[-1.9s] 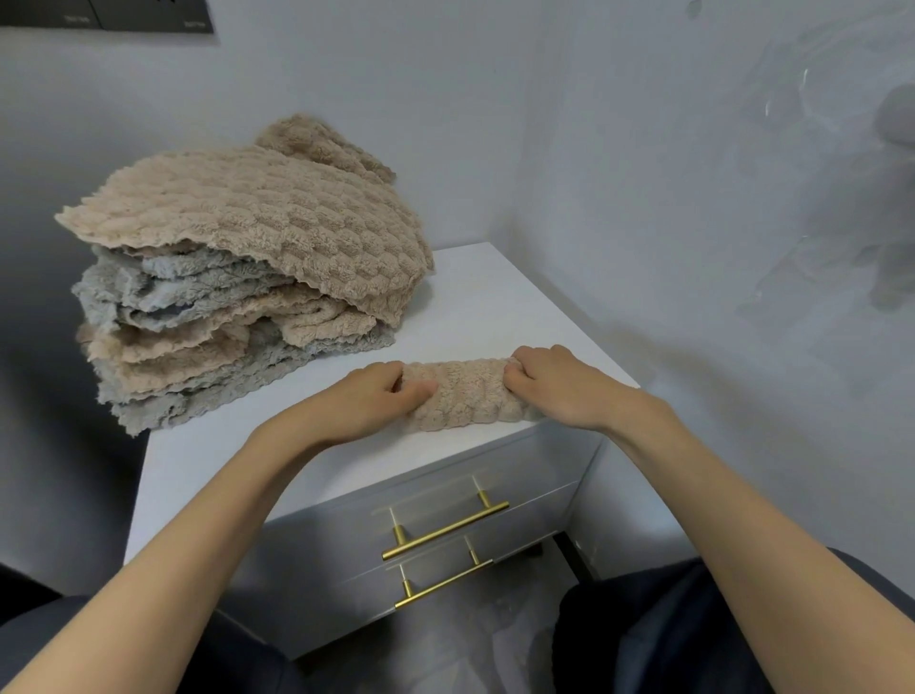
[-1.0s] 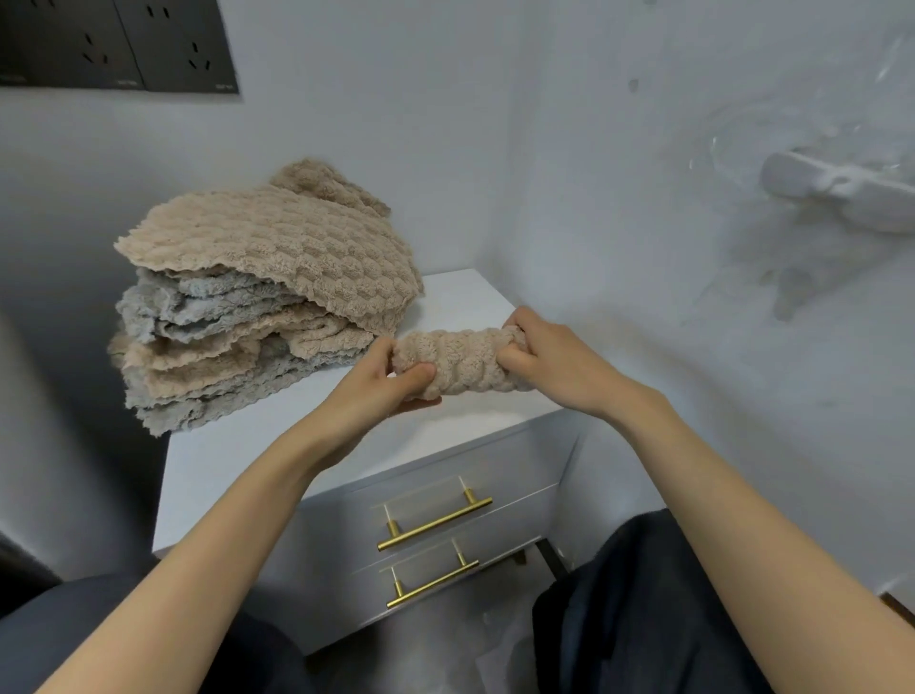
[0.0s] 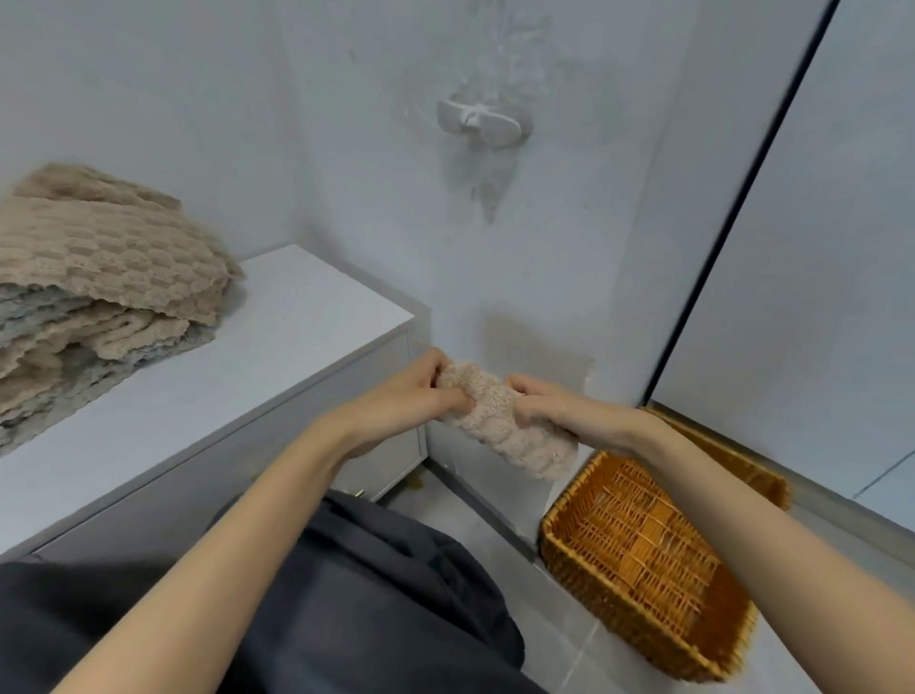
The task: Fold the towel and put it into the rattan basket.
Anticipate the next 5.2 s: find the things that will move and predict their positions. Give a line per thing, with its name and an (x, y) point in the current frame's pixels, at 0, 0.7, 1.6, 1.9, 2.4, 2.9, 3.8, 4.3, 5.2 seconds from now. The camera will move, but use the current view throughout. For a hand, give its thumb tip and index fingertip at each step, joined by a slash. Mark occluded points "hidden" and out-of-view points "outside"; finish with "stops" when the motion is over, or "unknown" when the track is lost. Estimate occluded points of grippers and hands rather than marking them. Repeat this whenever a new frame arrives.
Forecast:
beige textured towel: (502, 419) (654, 529) (584, 528) (583, 529) (582, 530) (567, 523) (567, 523) hidden hidden
beige textured towel: (100, 255) (100, 255) (100, 255) (100, 255) (100, 255) (100, 255) (100, 255) (100, 255) (204, 208)
left hand: (476, 403)/(459, 390) (562, 479)/(559, 471) (519, 479)/(528, 470) (519, 482)/(526, 473) (517, 479)/(525, 471) (501, 454)/(510, 443) (146, 323)/(159, 297) (63, 342)/(64, 312) (111, 327)/(54, 265)
right hand: (509, 423)/(506, 414) (649, 527)/(657, 537) (587, 545)/(592, 555) (581, 549)/(598, 520) (587, 530)/(595, 522) (571, 509)/(557, 504) (292, 302)/(274, 293) (111, 295)/(100, 267) (271, 179)/(266, 166)

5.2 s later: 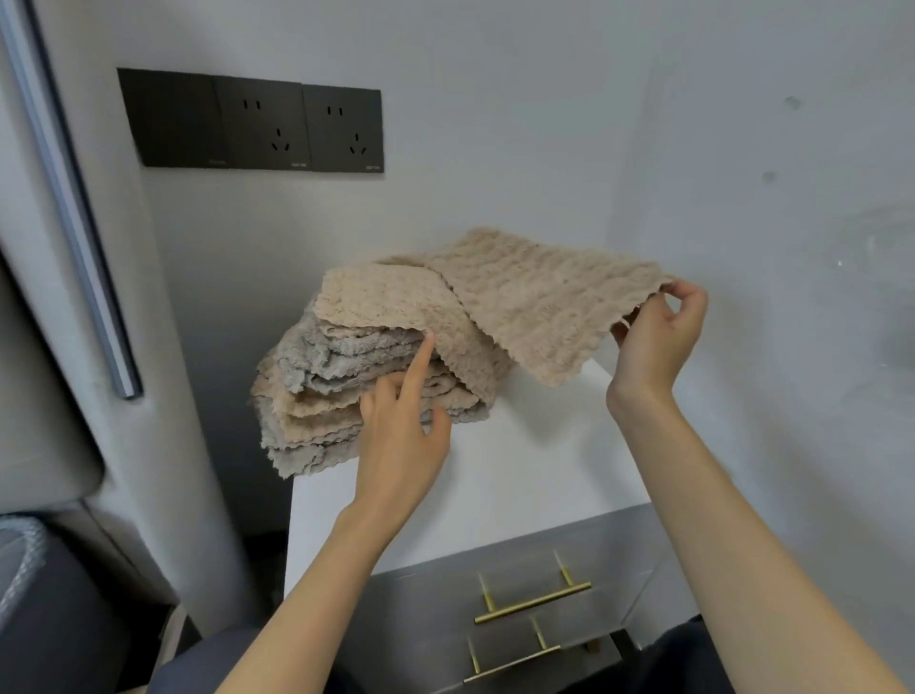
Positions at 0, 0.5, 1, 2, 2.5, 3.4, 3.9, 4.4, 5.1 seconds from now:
beige textured towel: (540, 298) (534, 442) (553, 461) (562, 400) (558, 452) (558, 457) (560, 455) (564, 464) (553, 462)
left hand: (440, 397)/(426, 330) (504, 431)/(499, 401) (503, 439)/(482, 395) (440, 365)/(442, 367) (468, 395)/(453, 401) (484, 442)/(443, 480) (467, 409)/(454, 431) (478, 442)/(453, 437) (547, 443)/(538, 405)
right hand: (648, 297)/(653, 285) (585, 462)/(575, 455) (619, 442)/(614, 435) (711, 365)/(714, 368) (666, 396)/(659, 380) (656, 406)/(668, 420) (680, 411)/(685, 423) (688, 445)/(697, 452) (556, 441)/(546, 409)

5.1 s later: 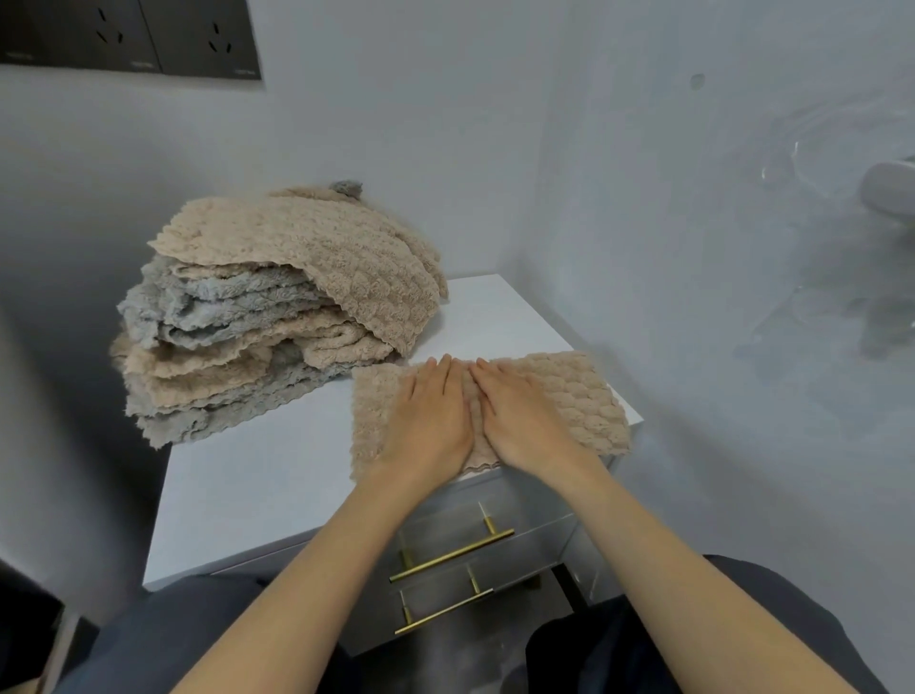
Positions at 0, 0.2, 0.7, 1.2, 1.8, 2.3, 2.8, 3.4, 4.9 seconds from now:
beige textured towel: (479, 411) (480, 413) (490, 414) (486, 419) (490, 385) (491, 377) (491, 374) (497, 379) (500, 377)
left hand: (465, 392)/(457, 351) (461, 393)/(454, 357) (414, 395)/(402, 360) (402, 376)/(403, 357) (454, 390)/(432, 372) (450, 405)/(451, 377) (460, 463)/(461, 411) (447, 375)/(437, 430) (468, 414)/(482, 407)
right hand: (475, 388)/(467, 355) (483, 392)/(473, 360) (570, 391)/(574, 368) (590, 413)/(598, 401) (525, 308)/(515, 261) (499, 442)/(495, 422) (532, 428)/(537, 430) (551, 410)/(556, 399) (557, 434)/(531, 387)

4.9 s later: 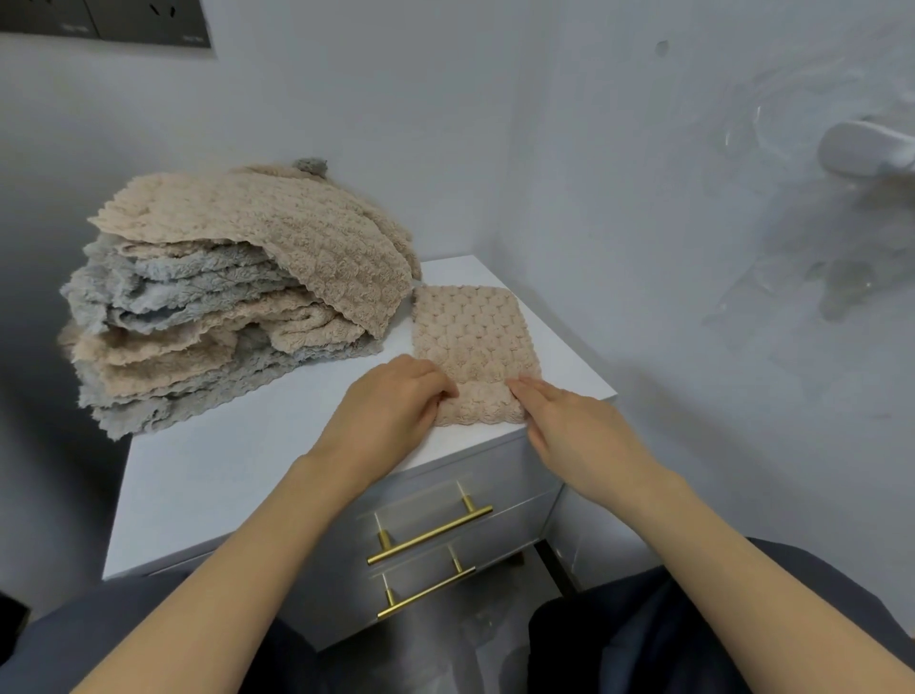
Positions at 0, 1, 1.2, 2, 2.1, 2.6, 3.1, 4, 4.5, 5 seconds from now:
left hand: (441, 393)/(456, 386) (426, 369)/(420, 369) (425, 369)/(425, 374) (439, 384)/(453, 373) (448, 399)/(455, 368) (435, 376)/(435, 390) (430, 366)/(431, 359) (431, 370)/(435, 364) (430, 373)/(411, 394) (424, 363)/(399, 394)
right hand: (531, 409)/(505, 364) (528, 370)/(532, 370) (521, 377)/(483, 348) (521, 398)/(501, 352) (524, 395)/(501, 360) (525, 370)/(517, 376) (524, 362)/(516, 344) (519, 387)/(509, 345) (530, 371)/(512, 361) (531, 359)/(524, 339)

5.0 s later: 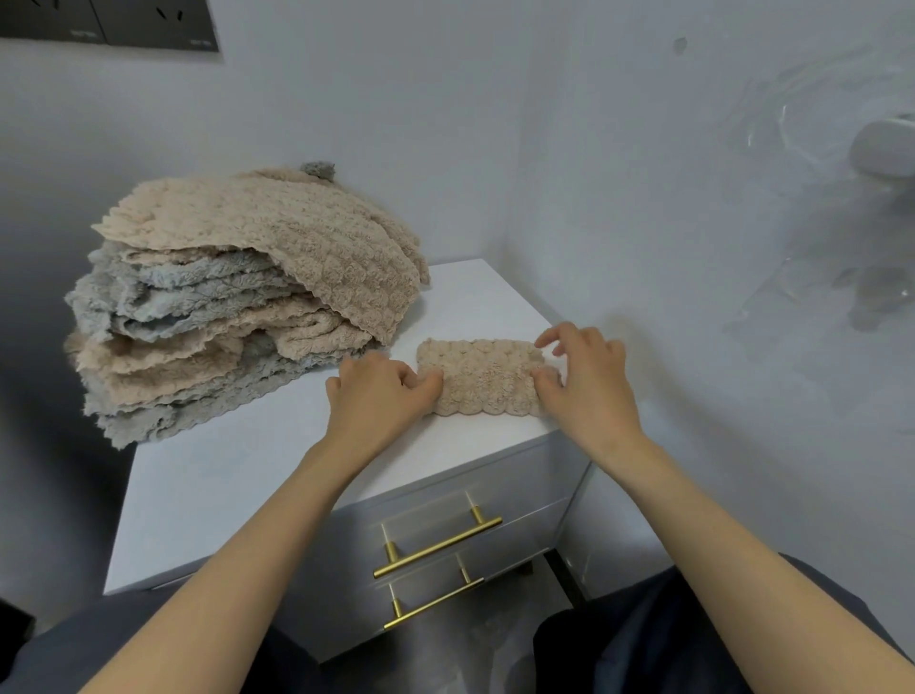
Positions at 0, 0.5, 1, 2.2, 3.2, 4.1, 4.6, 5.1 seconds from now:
beige textured towel: (483, 378) (480, 374) (481, 376) (478, 398) (478, 378) outside outside outside
left hand: (432, 371)/(407, 402) (435, 363)/(435, 365) (432, 366)/(431, 368) (441, 371)/(410, 405) (442, 355)/(431, 349) (901, 555)/(824, 528) outside outside
right hand: (543, 367)/(535, 346) (487, 406)/(458, 347) (527, 401)/(516, 341) (530, 379)/(532, 401) (526, 357)/(525, 371) outside/(900, 613) outside outside

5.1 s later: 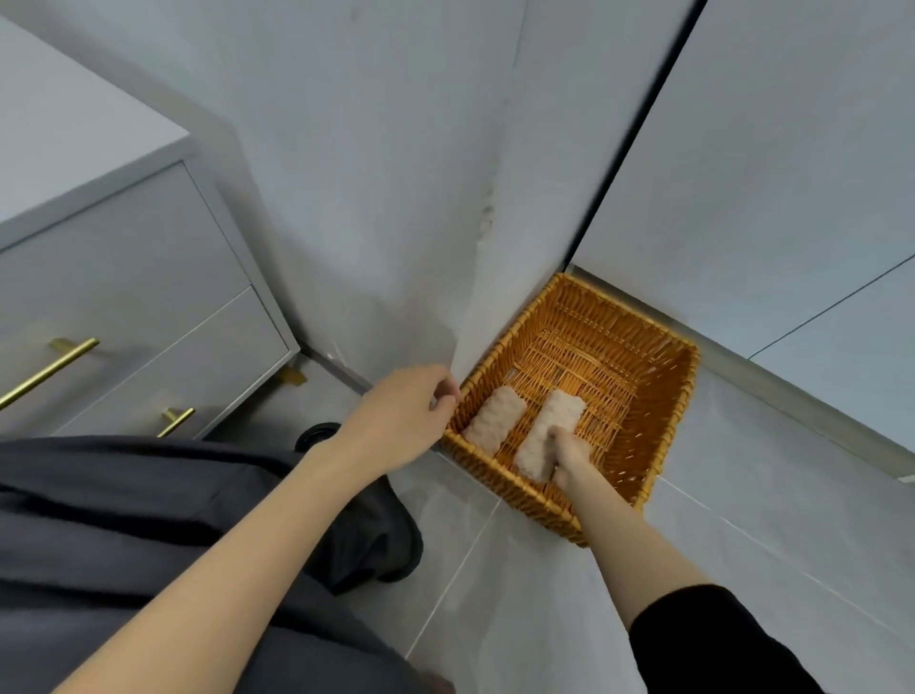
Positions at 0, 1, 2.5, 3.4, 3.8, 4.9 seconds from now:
beige textured towel: (549, 434) (520, 434) hidden hidden hidden hidden
left hand: (454, 392)/(462, 397) (435, 382)/(444, 385) unknown
right hand: (549, 433)/(555, 438) (525, 444)/(530, 440) outside outside outside outside

